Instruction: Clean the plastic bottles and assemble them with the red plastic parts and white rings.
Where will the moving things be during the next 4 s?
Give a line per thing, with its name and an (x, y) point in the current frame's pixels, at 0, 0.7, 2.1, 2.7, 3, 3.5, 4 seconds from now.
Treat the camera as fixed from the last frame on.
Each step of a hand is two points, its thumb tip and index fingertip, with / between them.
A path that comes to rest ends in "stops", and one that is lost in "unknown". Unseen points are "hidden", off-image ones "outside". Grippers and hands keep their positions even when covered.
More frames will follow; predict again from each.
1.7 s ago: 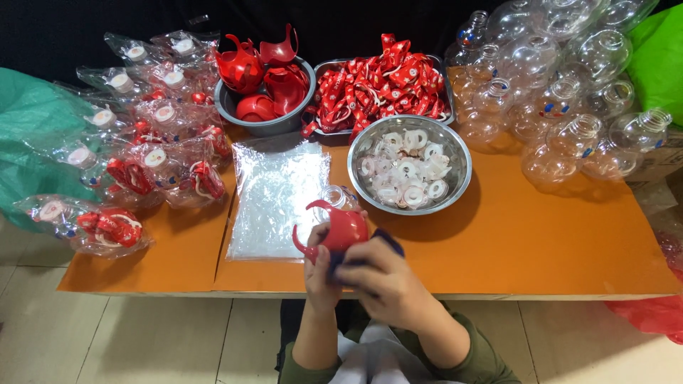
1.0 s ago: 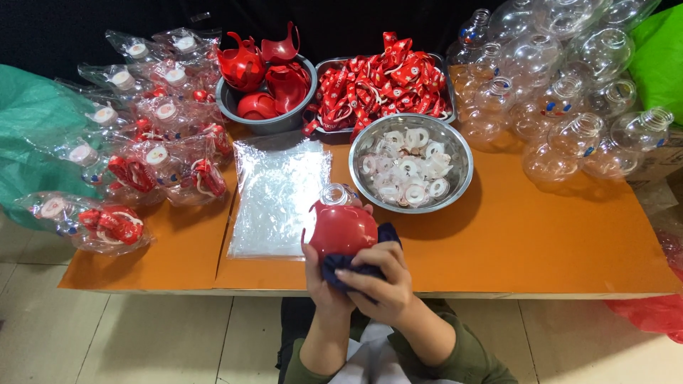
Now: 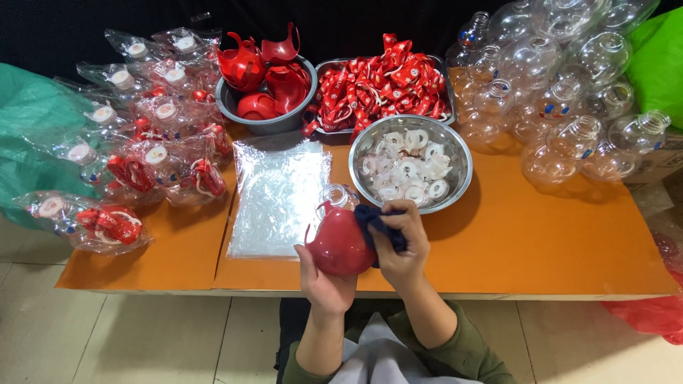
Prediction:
red plastic shell: (341, 243) (344, 251) (351, 218) (326, 236) (329, 242) (346, 253) (332, 247)
dark blue cloth: (378, 226) (369, 233) (358, 248) (362, 266) (369, 264) (394, 272) (377, 279)
left hand: (293, 244)/(325, 214) (303, 256)/(350, 216) (339, 288)/(371, 246) (277, 249)/(305, 219) (291, 249)/(322, 212) (304, 251)/(340, 230) (306, 252)/(330, 230)
right hand: (371, 224)/(374, 224) (361, 230)/(363, 226) (344, 262)/(335, 253) (344, 277)/(342, 279) (363, 267)/(366, 247) (386, 269)/(384, 240) (376, 286)/(361, 270)

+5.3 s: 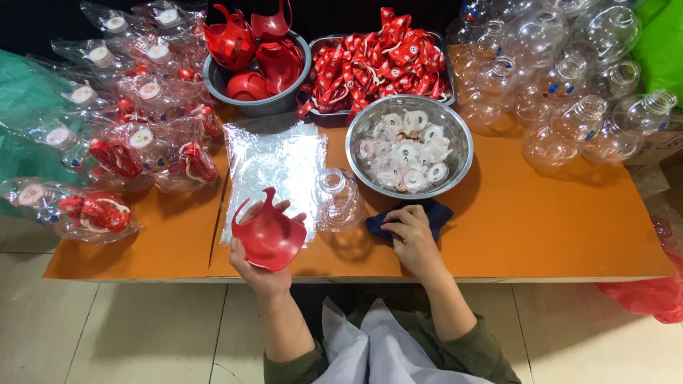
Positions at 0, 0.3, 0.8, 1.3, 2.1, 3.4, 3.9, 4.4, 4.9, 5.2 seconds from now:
red plastic shell: (269, 235) (279, 238) (357, 257) (330, 258) (333, 244) (345, 237) (343, 231) (343, 229) (346, 226) (345, 222)
dark blue cloth: (411, 220) (416, 221) (431, 250) stops
left hand: (235, 236)/(257, 204) (247, 240)/(270, 205) (367, 276)/(342, 238) (311, 243)/(308, 239) (323, 221)/(319, 229) (329, 214)/(326, 224) (324, 207)/(323, 221) (323, 205)/(323, 219) (321, 201)/(323, 219) (320, 206)/(317, 209)
right hand: (392, 227)/(385, 229) (392, 223)/(396, 210) (357, 270)/(348, 248) (330, 240)/(331, 250) (336, 222)/(340, 227) (357, 211)/(365, 226) (363, 204)/(361, 218) (367, 201)/(363, 213) (371, 197)/(362, 209) (367, 204)/(366, 216)

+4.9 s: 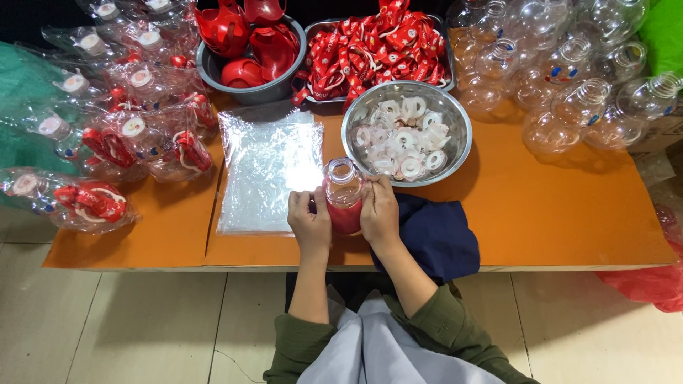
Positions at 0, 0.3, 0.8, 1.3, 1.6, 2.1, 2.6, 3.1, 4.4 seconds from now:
red plastic shell: (344, 213) (343, 209) (323, 207) (313, 205) stops
dark blue cloth: (434, 238) (434, 238) (434, 238) (434, 238) (434, 238) (434, 238) (434, 238) (434, 238) (414, 242)
clear plastic bottle: (344, 190) (342, 191) (326, 193) (318, 194) stops
white ring cap: hidden hidden hidden hidden hidden hidden hidden (414, 132) (389, 155)
left hand: (317, 188)/(320, 206) (317, 193)/(314, 196) (305, 208)/(297, 185) (296, 207)/(286, 185) (286, 220)/(270, 200) (403, 192)/(404, 181) (406, 164)/(399, 153) (404, 145)/(399, 123) (390, 166)/(379, 141)
right hand: (369, 183)/(360, 196) (365, 190)/(364, 203) (338, 216)/(348, 223) (339, 216)/(343, 220) (371, 207)/(373, 214) (414, 165)/(414, 162) (410, 160)/(404, 152) (415, 138)/(419, 119) (407, 231)/(412, 211)

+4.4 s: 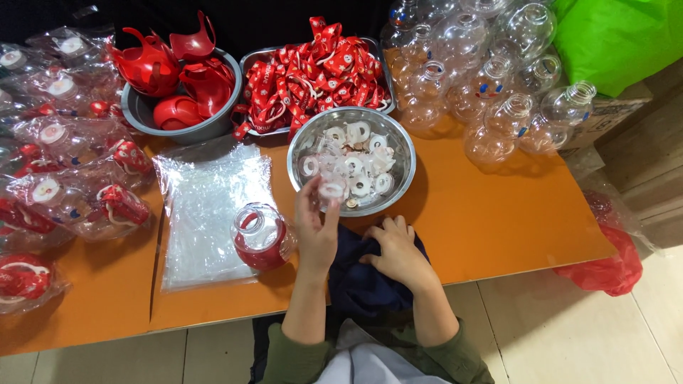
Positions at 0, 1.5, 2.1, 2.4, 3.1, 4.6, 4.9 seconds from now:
dark blue cloth: (371, 272) (396, 258) (398, 232) (390, 232) stops
white ring cap: (331, 192) hidden (338, 192) (337, 196) hidden (324, 165) (322, 167)
left hand: (333, 204)/(319, 179) (353, 181)/(345, 172) (343, 201)/(340, 180) (349, 203)/(339, 183) (343, 193)/(340, 177) (324, 171)/(322, 162) (325, 171)/(318, 163)
right hand: (364, 261)/(367, 238) (394, 232)/(401, 234) (382, 199)/(369, 187) (369, 199)/(361, 182) (367, 188)/(369, 186) stops

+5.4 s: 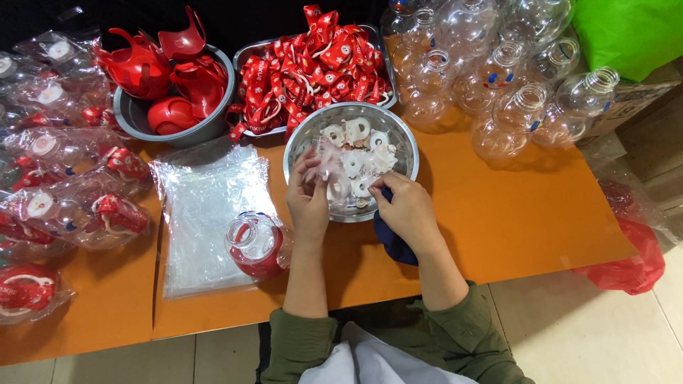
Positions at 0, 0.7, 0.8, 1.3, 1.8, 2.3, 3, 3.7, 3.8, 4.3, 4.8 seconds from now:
dark blue cloth: (393, 235) (394, 235) (392, 242) (377, 264) (360, 282) (337, 289) (351, 305) (338, 309) (334, 299) (353, 301) (339, 288)
white ring cap: (326, 169) (333, 198) (338, 212) (341, 242) (333, 237) (325, 236) (344, 254) (325, 255) (319, 256) (326, 253) (318, 254)
left hand: (330, 175)/(322, 166) (334, 209)/(305, 177) (346, 231)/(302, 188) (357, 261)/(297, 216) (347, 253)/(306, 218) (338, 254)/(310, 218) (350, 287)/(329, 227) (328, 274)/(311, 239) (325, 273)/(307, 239) (329, 274)/(324, 245) (325, 269)/(307, 226)
right hand: (372, 191)/(373, 190) (399, 213)/(406, 171) (404, 218)/(417, 183) (378, 230)/(382, 215) (353, 243)/(363, 229) (332, 258)/(325, 251) (354, 260)/(360, 261) (328, 281)/(329, 274) (324, 269)/(319, 269) (346, 262)/(343, 257) (320, 267)/(322, 266)

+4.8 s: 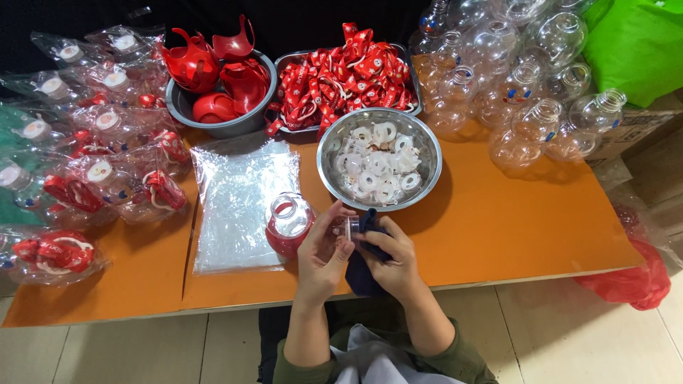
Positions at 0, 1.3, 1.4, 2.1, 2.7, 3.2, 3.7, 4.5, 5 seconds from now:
dark blue cloth: (366, 261) (382, 285) (376, 283) (386, 294) (376, 277) (359, 257) (353, 260) (356, 262) (360, 265)
white ring cap: (350, 228) (360, 227) (355, 232) (351, 238) (331, 235) (342, 228) (337, 231) stops
left hand: (357, 241)/(343, 202) (358, 240)/(362, 220) (348, 239)/(355, 217) (341, 250)/(357, 227) (299, 252)/(335, 213) (310, 261)/(345, 205) (312, 265)/(339, 205) (344, 246)/(315, 208) (356, 246)/(323, 206)
right hand: (350, 242)/(352, 240) (370, 252)/(362, 237) (359, 259)/(353, 241) (370, 278)/(355, 260) (368, 259)/(356, 246) (357, 244)/(356, 234) (355, 242)/(348, 238) stops

